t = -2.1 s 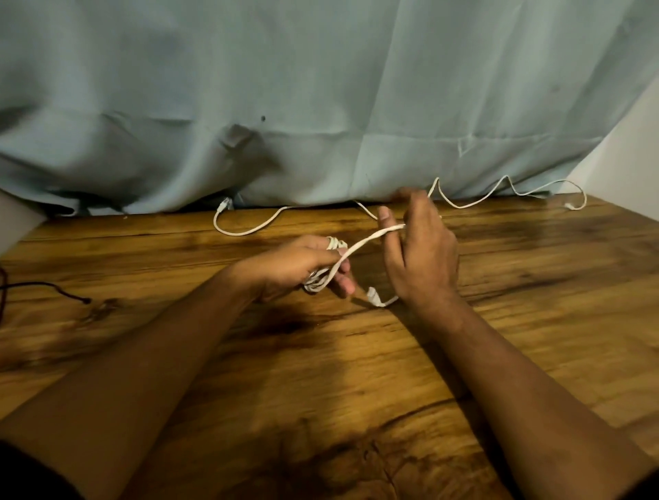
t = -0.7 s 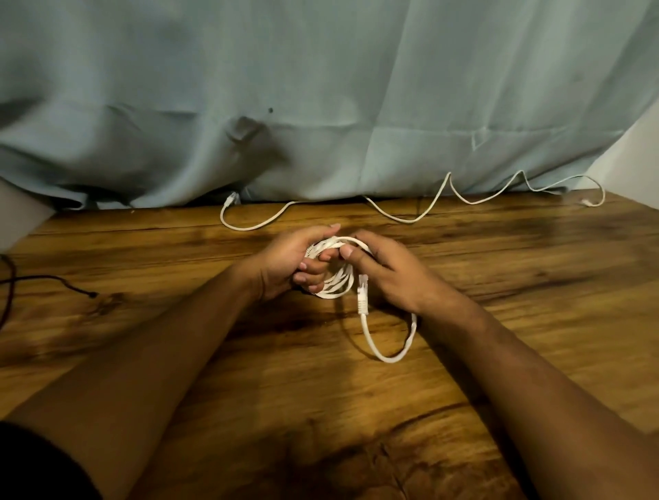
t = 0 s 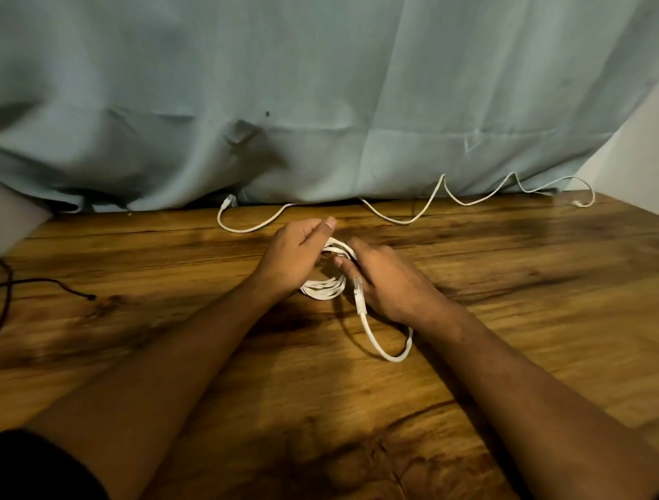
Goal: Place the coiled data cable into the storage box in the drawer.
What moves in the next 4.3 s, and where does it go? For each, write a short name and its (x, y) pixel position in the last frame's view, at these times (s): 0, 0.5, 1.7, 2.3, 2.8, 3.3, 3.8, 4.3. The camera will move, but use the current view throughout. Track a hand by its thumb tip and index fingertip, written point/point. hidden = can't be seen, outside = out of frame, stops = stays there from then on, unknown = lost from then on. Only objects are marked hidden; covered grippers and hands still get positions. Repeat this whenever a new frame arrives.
white data cable: (332, 271) (342, 265) (348, 263) (344, 255) (331, 240) (307, 219) (304, 229) (313, 230)
left hand: (331, 218)/(322, 250) (340, 246)/(329, 238) (358, 233)/(360, 258) (346, 222)/(352, 236) (322, 206)/(323, 224) (288, 190)/(297, 197) (282, 198)/(304, 199) (298, 205)/(322, 210)
right hand: (333, 257)/(344, 262) (347, 248)/(358, 253) (356, 245)/(354, 246) (352, 236)/(344, 247) (387, 229)/(394, 234) (369, 251)/(363, 251) (334, 268)/(326, 264) (336, 259)/(332, 261)

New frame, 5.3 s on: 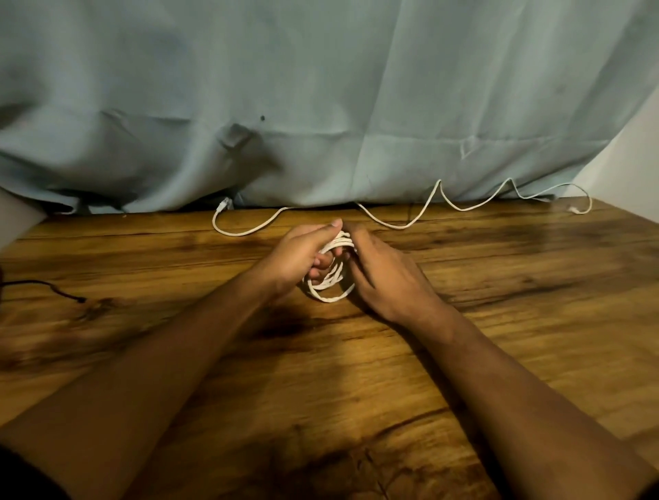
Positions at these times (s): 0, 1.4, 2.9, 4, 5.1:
white data cable: (331, 268) (336, 261) (340, 271) (339, 287) (57, 258)
left hand: (341, 221)/(339, 251) (334, 249)/(328, 234) (348, 257)/(347, 266) (346, 262)/(340, 284) (36, 229)/(39, 253)
right hand: (342, 254)/(338, 222) (347, 251)/(356, 243) (354, 256)/(362, 257) (354, 270)/(362, 265) (108, 304)/(119, 286)

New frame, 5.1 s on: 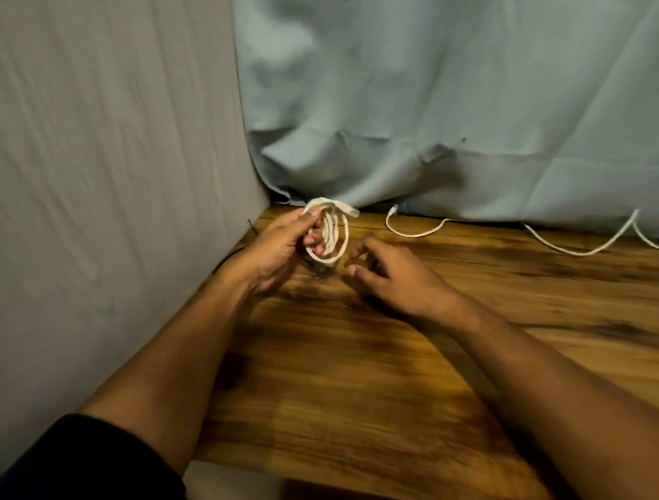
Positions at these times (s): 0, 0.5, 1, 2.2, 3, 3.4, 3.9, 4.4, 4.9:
white data cable: (327, 230) (282, 221) (285, 218) (452, 248) (518, 252) (518, 253) (500, 250) (497, 254) (516, 266)
black zip tie: (233, 253) (309, 257) (336, 259) (461, 277) (474, 270) (469, 250) (489, 254) (502, 264) (483, 312)
left hand: (318, 209)/(322, 225) (270, 206)/(278, 218) (273, 202)/(282, 215) (448, 229)/(453, 247) (509, 230)/(513, 263) (507, 233)/(510, 255) (495, 231)/(487, 249) (493, 234)/(484, 246) (519, 254)/(507, 258)
right hand: (347, 268)/(351, 257) (310, 263)/(310, 266) (358, 264)/(371, 267) (515, 286)/(516, 290) (524, 260)/(512, 270) (521, 260)/(515, 265) (560, 253)/(543, 240) (621, 226)/(617, 220) (563, 250)/(560, 240)

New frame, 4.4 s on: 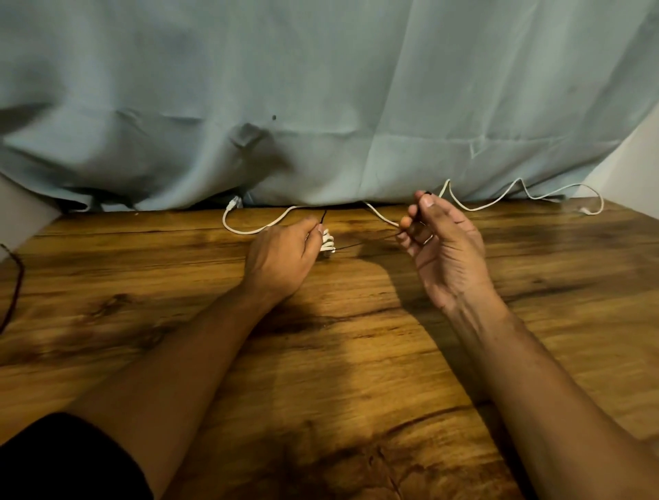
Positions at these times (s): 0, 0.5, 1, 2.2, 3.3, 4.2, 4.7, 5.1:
white data cable: (326, 243) (343, 254) (348, 258) (353, 269) (346, 259) (345, 266) (358, 268) (347, 270)
black zip tie: (366, 242) (356, 291) (360, 292) (354, 310) (382, 235) (404, 222) (413, 215) (397, 232)
left hand: (318, 223)/(314, 237) (342, 242)/(335, 246) (349, 246)/(342, 249) (359, 249)/(359, 245) (351, 241)/(349, 245) (346, 226)/(351, 242) (356, 229)/(356, 250) (342, 225)/(345, 247)
right hand: (418, 202)/(414, 197) (379, 232)/(375, 222) (371, 238)/(370, 226) (365, 250)/(366, 247) (366, 250)/(364, 234) (368, 239)/(364, 235) (390, 224)/(387, 220) (368, 245)/(366, 241)

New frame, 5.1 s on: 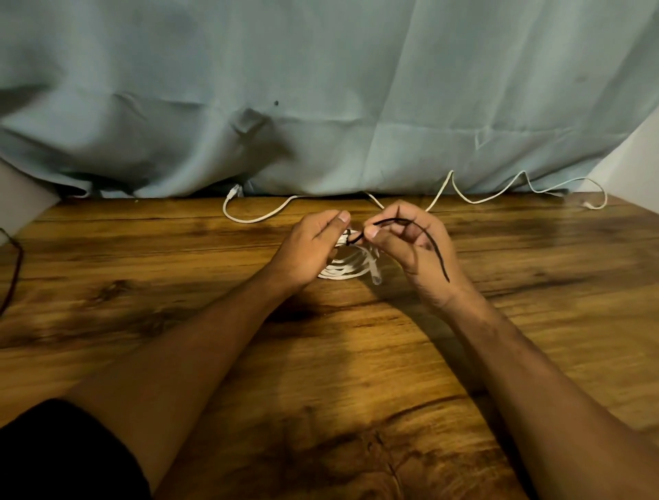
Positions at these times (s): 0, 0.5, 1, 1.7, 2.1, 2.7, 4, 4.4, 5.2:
white data cable: (348, 259) (358, 256) (352, 258) (351, 265) (350, 265) (354, 269) (372, 281) (365, 279) (353, 273)
black zip tie: (399, 221) (421, 203) (419, 200) (415, 197) (403, 205) (407, 207) (398, 219) (371, 211) (357, 259)
left hand: (344, 213)/(346, 236) (367, 218)/(366, 237) (365, 223)/(371, 223) (362, 228)/(366, 230) (356, 224)/(360, 227) (362, 222)/(360, 235) (383, 232)/(367, 252) (370, 224)/(361, 246) (355, 216)/(348, 243)
right hand: (370, 234)/(368, 229) (393, 211)/(393, 209) (399, 205)/(398, 202) (377, 224)/(376, 221) (371, 220)/(371, 225) (383, 212)/(379, 217) (375, 238)/(381, 243) (366, 248)/(361, 247) (352, 272)/(346, 264)

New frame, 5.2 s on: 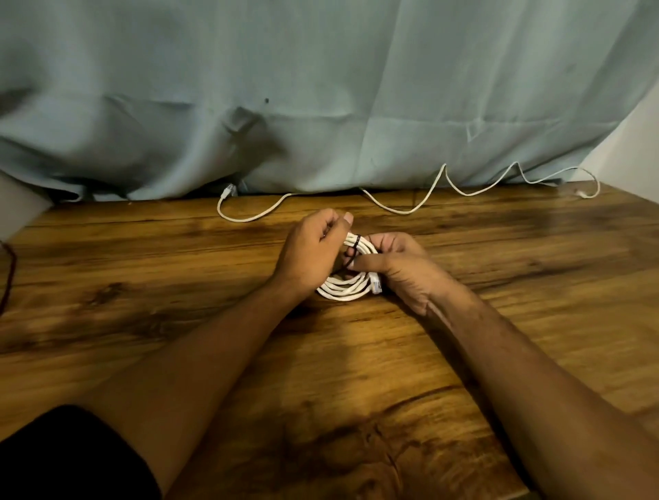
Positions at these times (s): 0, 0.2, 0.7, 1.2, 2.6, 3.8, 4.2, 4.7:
white data cable: (348, 269) (345, 269) (351, 269) (361, 275) (357, 275) (361, 272) stops
black zip tie: (352, 256) (361, 265) (374, 232) (388, 209) (352, 253) (382, 217) (387, 215) (378, 219)
left hand: (349, 212)/(342, 240) (345, 217)/(338, 241) (345, 218)/(337, 245) (359, 222)/(352, 246) (350, 218)/(339, 245) (355, 221)/(348, 243) (376, 247)/(359, 239) (374, 246)/(362, 238)
right hand: (347, 269)/(341, 261) (347, 252)/(339, 252) (361, 230)/(361, 244) (365, 233)/(359, 245) (355, 240)/(351, 255) (367, 231)/(364, 247) (373, 228)/(368, 248) (370, 232)/(381, 223)

